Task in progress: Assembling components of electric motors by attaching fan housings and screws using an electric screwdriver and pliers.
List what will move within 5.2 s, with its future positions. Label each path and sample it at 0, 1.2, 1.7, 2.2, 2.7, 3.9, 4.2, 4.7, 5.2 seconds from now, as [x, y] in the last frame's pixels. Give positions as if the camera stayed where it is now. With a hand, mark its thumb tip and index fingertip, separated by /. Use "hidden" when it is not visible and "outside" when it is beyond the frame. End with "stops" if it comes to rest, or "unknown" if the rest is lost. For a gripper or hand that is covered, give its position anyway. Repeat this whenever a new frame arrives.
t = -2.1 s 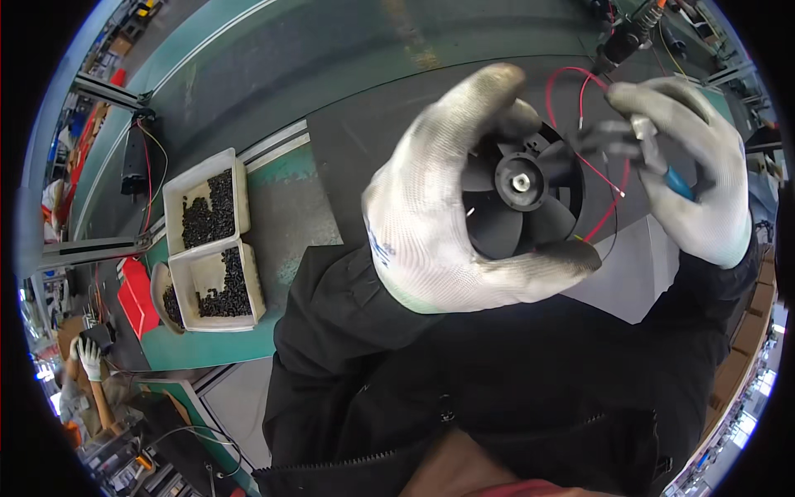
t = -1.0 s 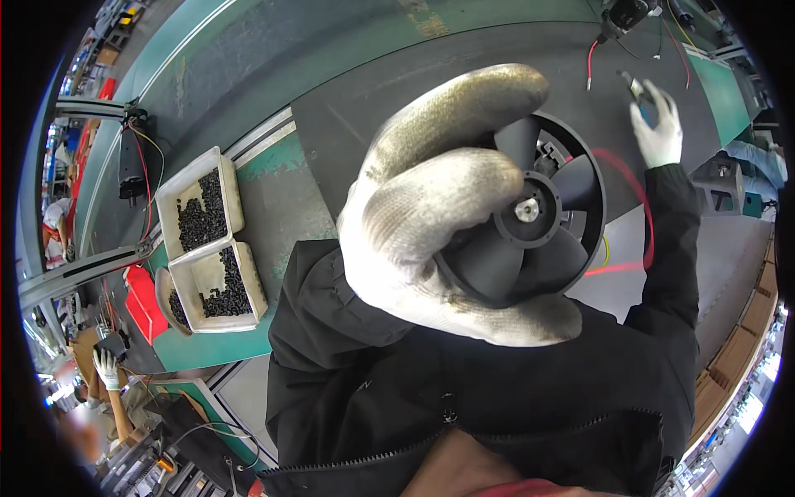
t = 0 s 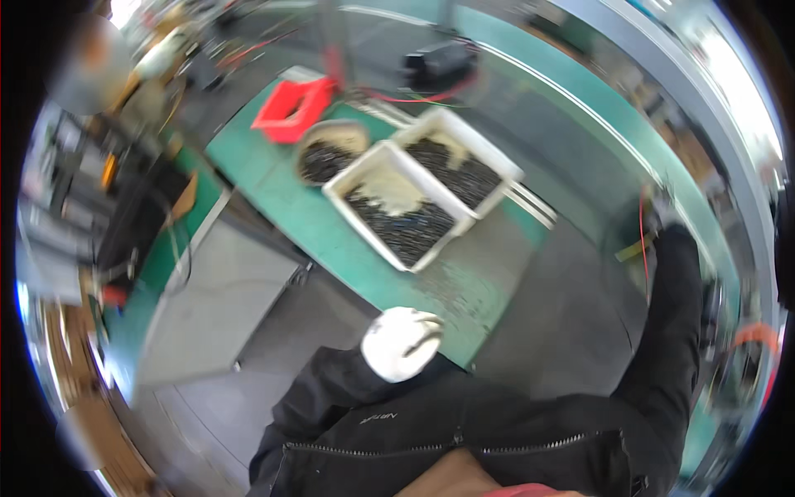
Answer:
grey cylindrical motor with black fan and wires: [636, 224] hidden [674, 240] stops
grey cylindrical motor with black fan and wires: [441, 62] [494, 72] [601, 223] [620, 198] [603, 241] [580, 268] stops
black and grey power screwdriver: [712, 336] [712, 336] [712, 336] [712, 336] [712, 336] [705, 349] [674, 332] [646, 348] [639, 345]
left hand: [428, 329]/[433, 321] [290, 210]/[258, 223] [375, 283]/[369, 266] [606, 264]/[615, 228] [565, 399]/[566, 388] [519, 233]/[517, 219] [584, 306]/[594, 305] [572, 319]/[577, 325] [570, 332]/[558, 347]
right hand: [679, 200]/[681, 193] [511, 101]/[524, 103] [613, 278]/[617, 286] [649, 193]/[654, 211] [590, 296]/[594, 303] [694, 351]/[708, 325] [720, 345]/[726, 322] [689, 366]/[698, 343] [679, 363]/[686, 343]

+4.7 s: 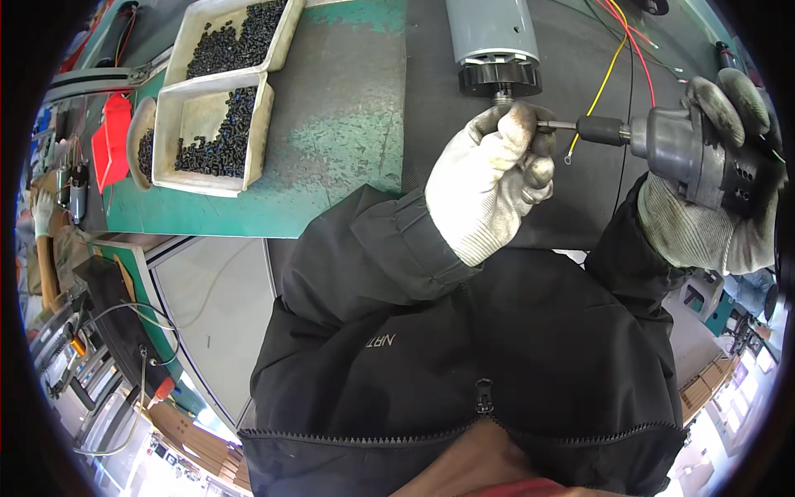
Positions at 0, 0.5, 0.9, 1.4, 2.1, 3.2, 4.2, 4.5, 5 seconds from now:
grey cylindrical motor with black fan and wires: [492, 31] [492, 31] [492, 31] [503, 35] [508, 37] [500, 31] [500, 31] [500, 31] [494, 39]
black and grey power screwdriver: [702, 155] [681, 152] [673, 136] [685, 123] [633, 93] [670, 107] [706, 171] [693, 175] [645, 95]
left hand: [515, 109]/[538, 114] [532, 130]/[527, 160] [512, 107]/[539, 152] [515, 111]/[506, 113] [527, 122]/[512, 110] [217, 121]/[204, 120] [512, 93]/[503, 174] [527, 130]/[506, 198] [485, 100]/[513, 100]

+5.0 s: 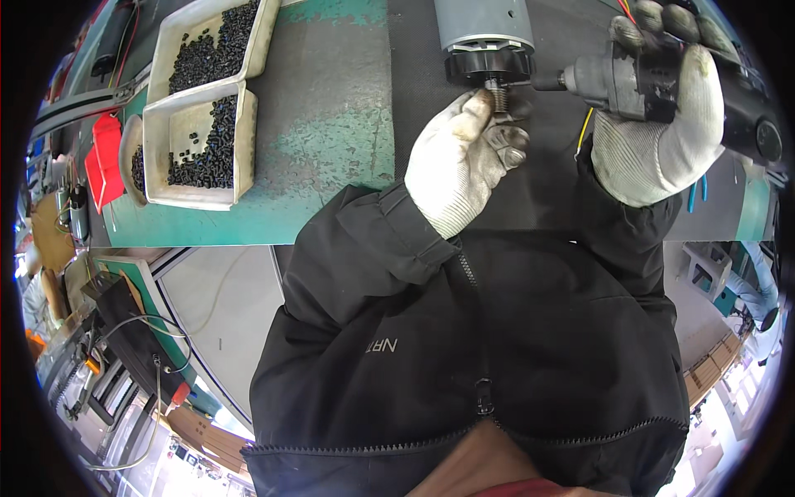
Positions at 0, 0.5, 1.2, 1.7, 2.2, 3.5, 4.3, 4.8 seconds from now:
grey cylindrical motor with black fan and wires: [484, 25] [484, 28] [485, 6] outside stops
blue-handled pliers: [697, 190] [697, 190] [697, 190] [697, 190] [712, 181] hidden [599, 55] [596, 42]
black and grey power screwdriver: [652, 87] [628, 74] [717, 69] [739, 90] [754, 108] stops
left hand: [477, 93]/[508, 90] [489, 98]/[500, 102] [506, 102]/[502, 105] [287, 165]/[272, 150] [147, 121]/[138, 119] [123, 132]/[129, 122] [470, 17]/[470, 13] [462, 14]/outside

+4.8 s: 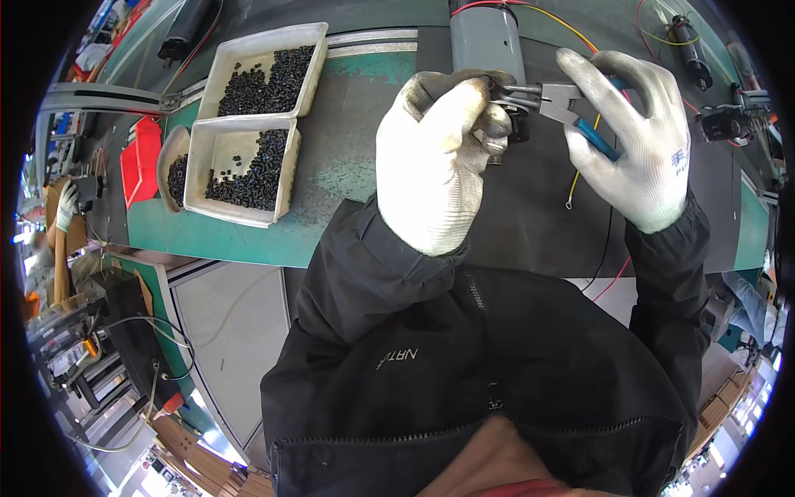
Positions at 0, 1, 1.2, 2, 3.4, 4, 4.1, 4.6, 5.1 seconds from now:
grey cylindrical motor with black fan and wires: [486, 43] [483, 64] [502, 88] [576, 189] [578, 16] [556, 146] [552, 144] [586, 95] outside
blue-handled pliers: [563, 103] [548, 34] [618, 53] [697, 108] [628, 108] stops
left hand: [470, 90]/[472, 76] [484, 6]/outside [538, 11]/outside [573, 293]/[613, 164] [582, 133]/outside [601, 198]/[594, 42] [610, 197]/[625, 44] [627, 126]/[639, 32] [563, 211]/[562, 191]
right hand: [603, 131]/[572, 63] [551, 46]/[537, 40] [606, 76]/[588, 50] [687, 120]/[684, 46] [541, 82]/[553, 20] [519, 153]/[528, 59] [524, 146]/[543, 61] [541, 113]/[555, 50] outside

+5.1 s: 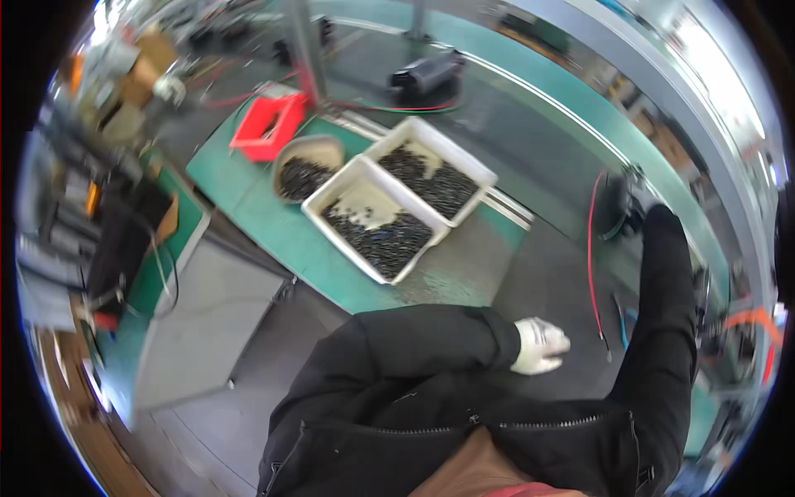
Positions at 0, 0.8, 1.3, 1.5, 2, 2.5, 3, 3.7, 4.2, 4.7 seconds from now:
grey cylindrical motor with black fan and wires: [617, 209] [650, 213] stops
grey cylindrical motor with black fan and wires: [429, 72] [411, 66] [427, 59] [482, 96] [584, 190] [580, 188] [556, 253] stops
black and grey power screwdriver: [713, 342] [713, 342] [713, 342] [713, 342] [713, 342] [713, 342] [713, 342] [685, 315] [651, 329] [622, 343]
left hand: [559, 365]/[561, 353] [552, 369]/[550, 371] [546, 371]/[540, 367] [558, 365]/[557, 360] [557, 334]/[563, 318] [582, 274]/[573, 254] [436, 162]/[425, 152] [477, 195]/[469, 216] [549, 296]/[561, 298] [529, 316]/[531, 334]
right hand: [632, 179]/[640, 166] [367, 87]/[374, 92] [416, 84]/[431, 88] [497, 106]/[509, 118] [598, 204]/[609, 219] [588, 197]/[602, 215] [521, 310]/[521, 317] [677, 319]/[680, 306] [689, 335]/[687, 310] [675, 336]/[671, 310]

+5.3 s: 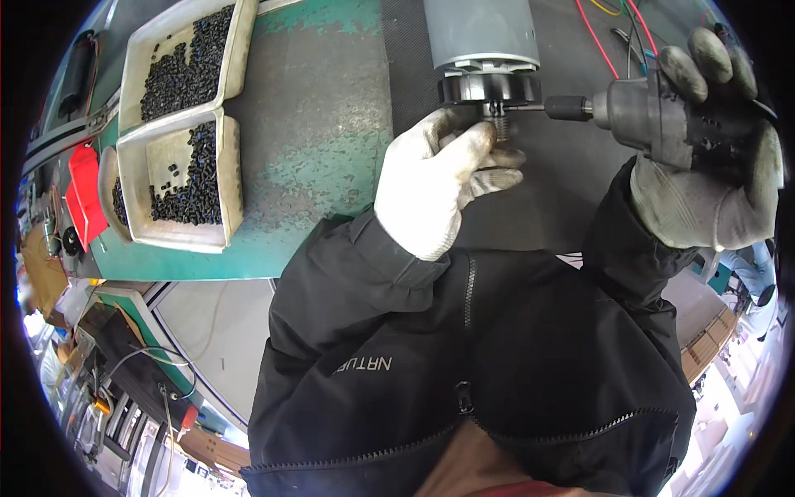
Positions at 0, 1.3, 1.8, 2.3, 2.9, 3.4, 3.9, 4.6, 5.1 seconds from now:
grey cylindrical motor with black fan and wires: [482, 35] [469, 4] [475, 14] [475, 14] [475, 14] [475, 14] [488, 39] [486, 38] [465, 30]
black and grey power screwdriver: [677, 118] hidden [683, 127] [728, 205] [692, 218] [676, 190] [656, 126] [683, 125] [737, 95]
left hand: [486, 123]/[490, 112] [497, 119]/[520, 130] [166, 163]/[157, 168] [498, 195]/[510, 144] [518, 180]/[549, 173] [526, 173]/[559, 191] [478, 111]/[512, 108] [497, 118]/[511, 121] [398, 200]/[394, 172]

